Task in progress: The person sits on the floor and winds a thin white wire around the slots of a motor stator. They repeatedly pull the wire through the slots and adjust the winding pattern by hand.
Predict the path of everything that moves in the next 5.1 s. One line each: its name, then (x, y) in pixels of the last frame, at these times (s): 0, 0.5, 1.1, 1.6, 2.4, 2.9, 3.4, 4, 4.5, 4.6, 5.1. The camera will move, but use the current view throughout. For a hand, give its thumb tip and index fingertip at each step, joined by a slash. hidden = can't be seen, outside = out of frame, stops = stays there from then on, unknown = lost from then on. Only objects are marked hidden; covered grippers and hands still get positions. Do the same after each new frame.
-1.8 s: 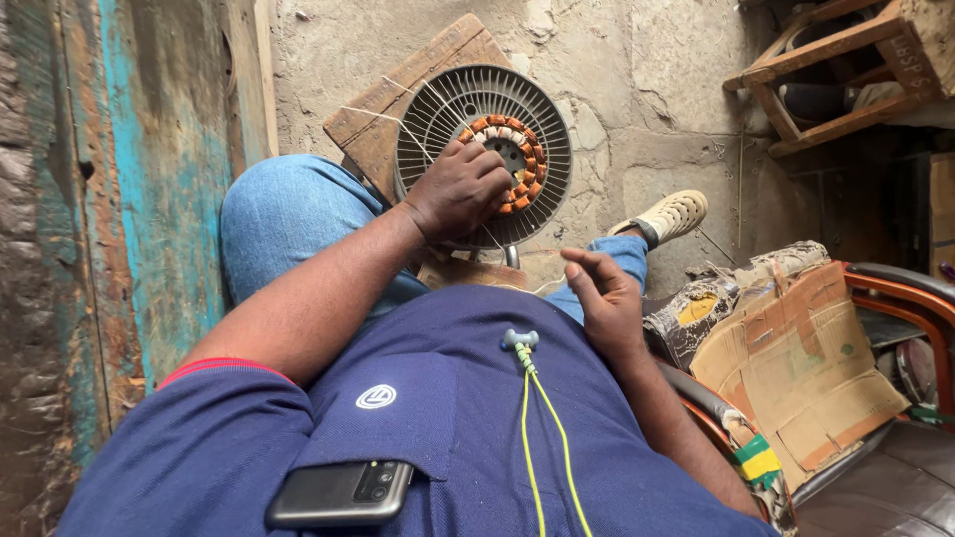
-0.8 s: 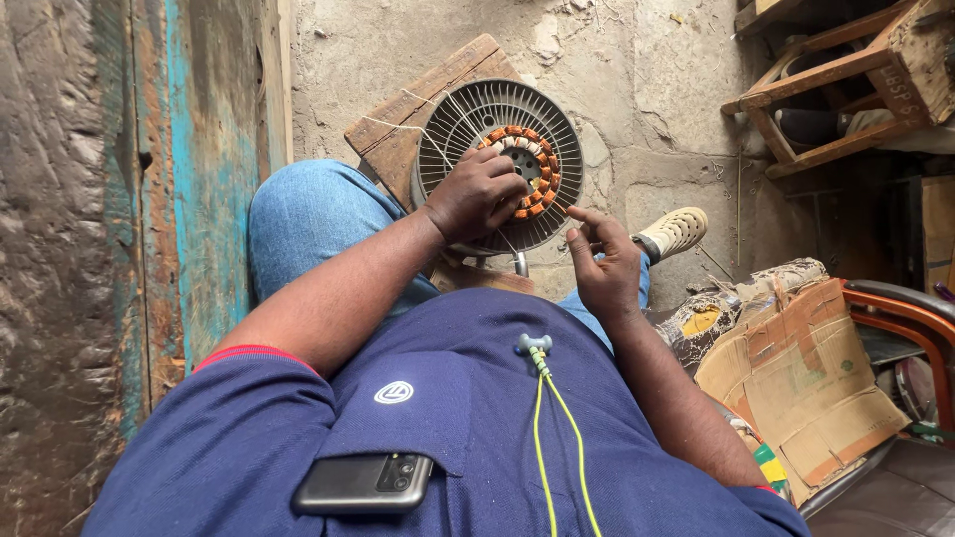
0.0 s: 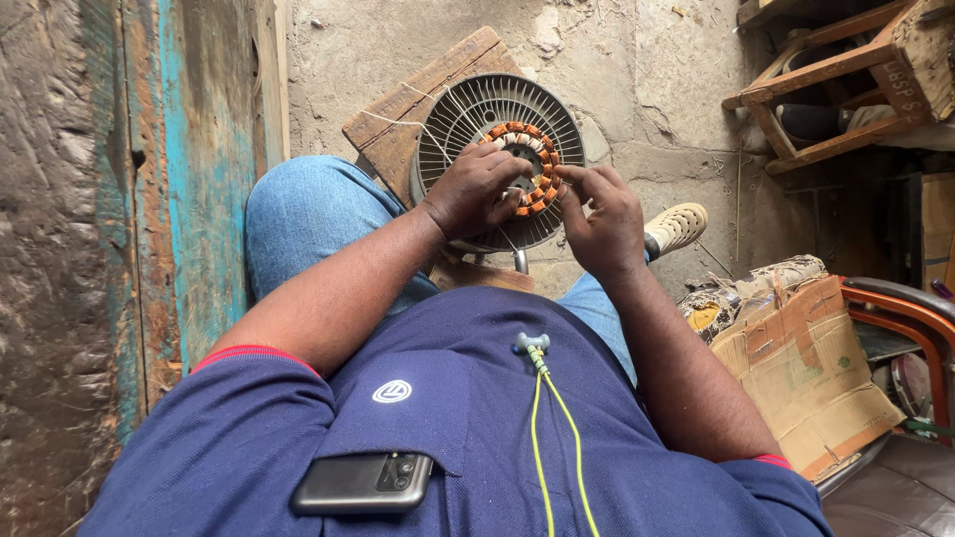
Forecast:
right hand: (561, 186)/(558, 170) (560, 180)/(559, 162) (572, 192)/(567, 178) (565, 189)/(560, 179) (570, 189)/(564, 174) (557, 221)/(555, 195) (554, 224)/(555, 197) (543, 217)/(537, 197) (533, 232)/(561, 173) (524, 248)/(538, 194) (518, 252)/(518, 244)

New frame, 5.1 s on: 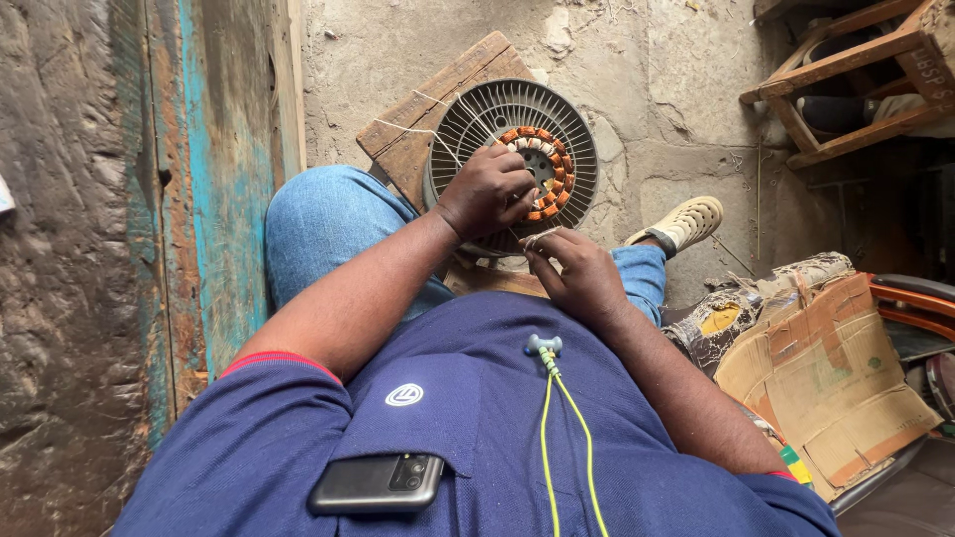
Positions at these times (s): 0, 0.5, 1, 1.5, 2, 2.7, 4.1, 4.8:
thin white wire: (519, 239) (528, 240) (532, 216) (529, 219) (524, 216) (528, 220) (563, 222) (560, 217)
right hand: (531, 257)/(531, 248) (544, 235)/(562, 181) (538, 236)/(540, 199) (534, 246)/(537, 203) (539, 220)/(538, 210) (541, 212)/(537, 197) (562, 172)/(563, 167) (554, 171)/(557, 167)

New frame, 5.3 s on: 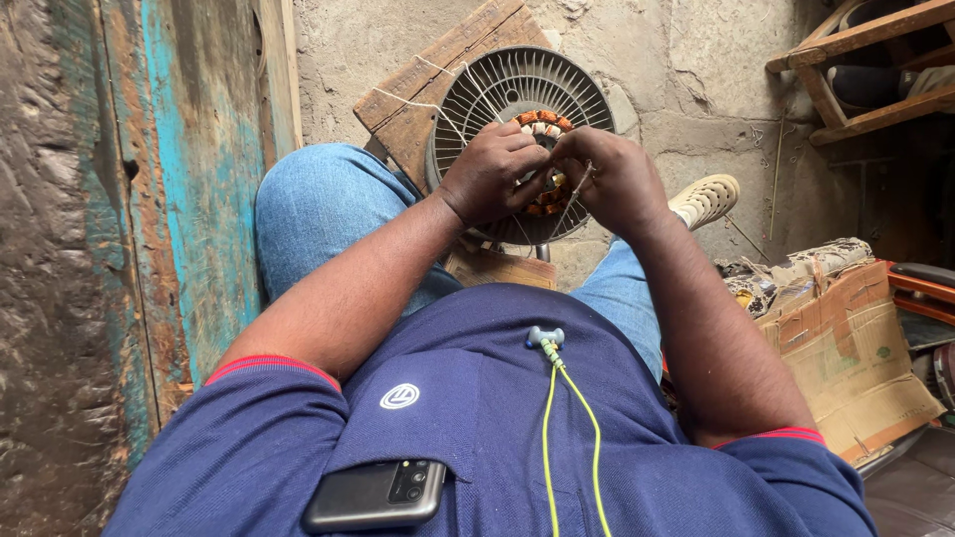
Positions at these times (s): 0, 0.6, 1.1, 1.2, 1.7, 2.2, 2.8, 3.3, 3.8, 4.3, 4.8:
thin white wire: (571, 200) (563, 190) (551, 201) (551, 201) (551, 202) (552, 199) (571, 224) (567, 224) (563, 217) (547, 215) (544, 218)
right hand: (562, 162)/(560, 155) (554, 173)/(556, 152) (553, 184)/(563, 96) (552, 185)/(569, 96) (561, 190)/(572, 102) (549, 192)/(586, 107) (576, 240)/(585, 191) (569, 239)/(585, 201) (564, 225)/(574, 209) (543, 237)/(546, 231) (547, 219)/(553, 211)

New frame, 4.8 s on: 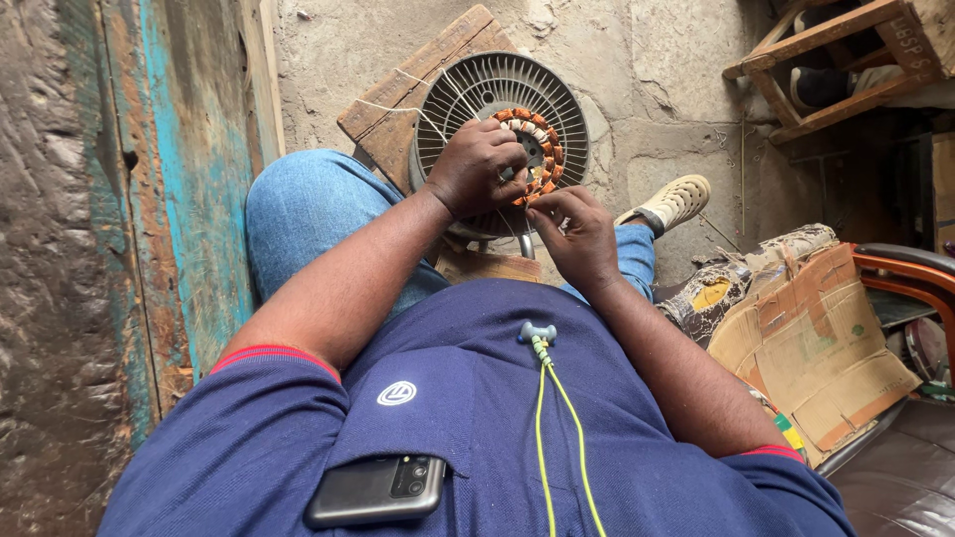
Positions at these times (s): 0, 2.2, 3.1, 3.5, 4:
thin white wire: (527, 213) (638, 329) (642, 387) (619, 363) (521, 213)
left hand: (521, 175)/(515, 167) (528, 170)/(510, 164) (522, 172)/(503, 162) (514, 173)/(503, 166) (484, 181)/(483, 146)

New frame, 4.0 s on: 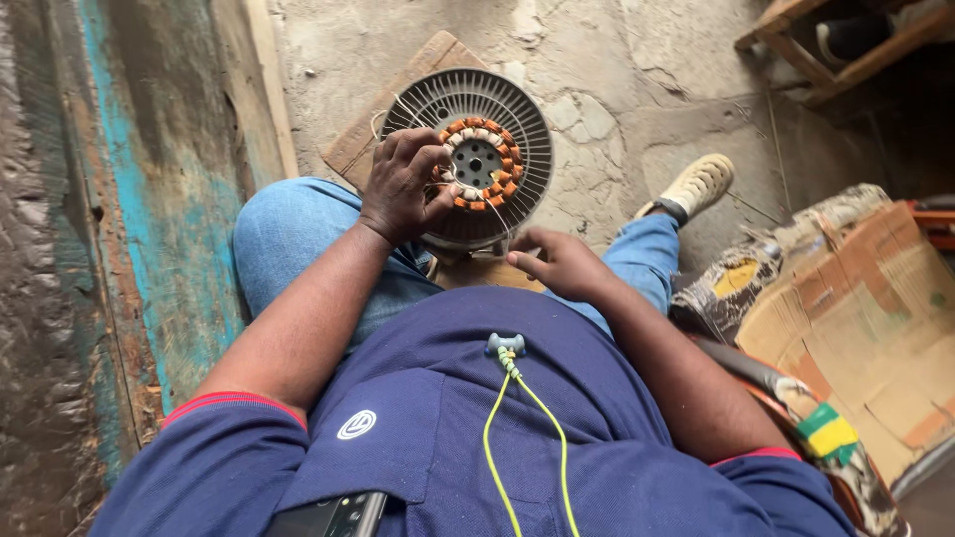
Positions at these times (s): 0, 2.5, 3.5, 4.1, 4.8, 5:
thin white wire: (498, 218) (458, 137) (465, 154) (457, 154) (486, 210) (492, 214)
left hand: (455, 192)/(446, 158) (366, 70)/(335, 34) (429, 263)/(476, 206) (419, 267)/(468, 207) (441, 221)/(478, 207) (442, 217)/(476, 207)
right hand: (515, 259)/(519, 253) (489, 189)/(491, 184) (480, 187)/(490, 181) (470, 190)/(477, 181) (525, 196)/(533, 178) (516, 223)/(522, 201)

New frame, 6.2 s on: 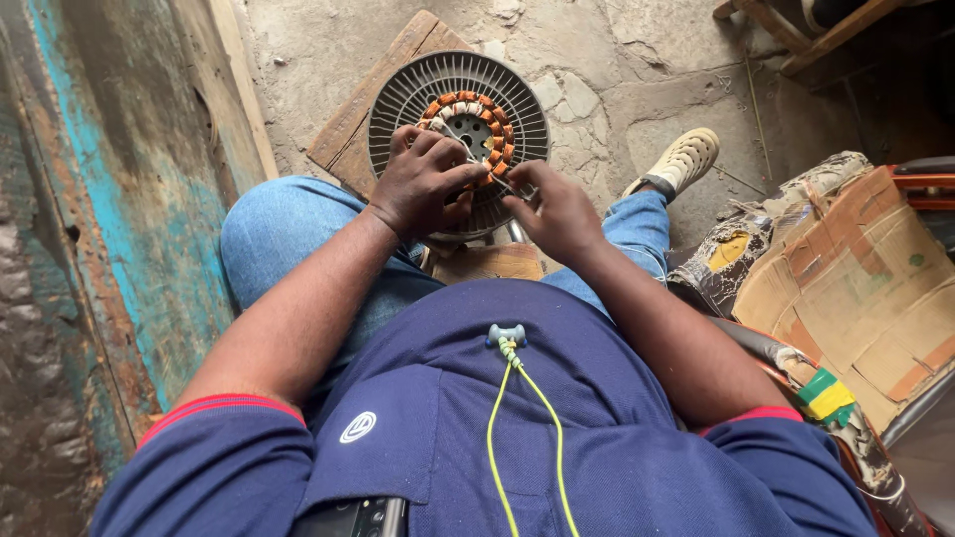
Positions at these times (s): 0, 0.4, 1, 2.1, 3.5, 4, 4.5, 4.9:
thin white wire: (503, 183) (544, 221) (505, 191) (496, 198) (510, 170) (504, 191) (518, 181) (519, 188)
left hand: (465, 201)/(485, 175) (467, 200)/(485, 178) (464, 202)/(482, 166) (473, 199)/(482, 167) (494, 202)/(457, 93) (497, 202)/(465, 103) (499, 178)/(450, 84) (489, 180)/(453, 89)
right hand: (511, 202)/(517, 178) (606, 266)/(606, 260) (503, 211)/(508, 181) (507, 218)/(497, 221) (523, 165)/(506, 168) (519, 185)/(506, 191) (543, 194)/(525, 194) (542, 196)/(526, 194)

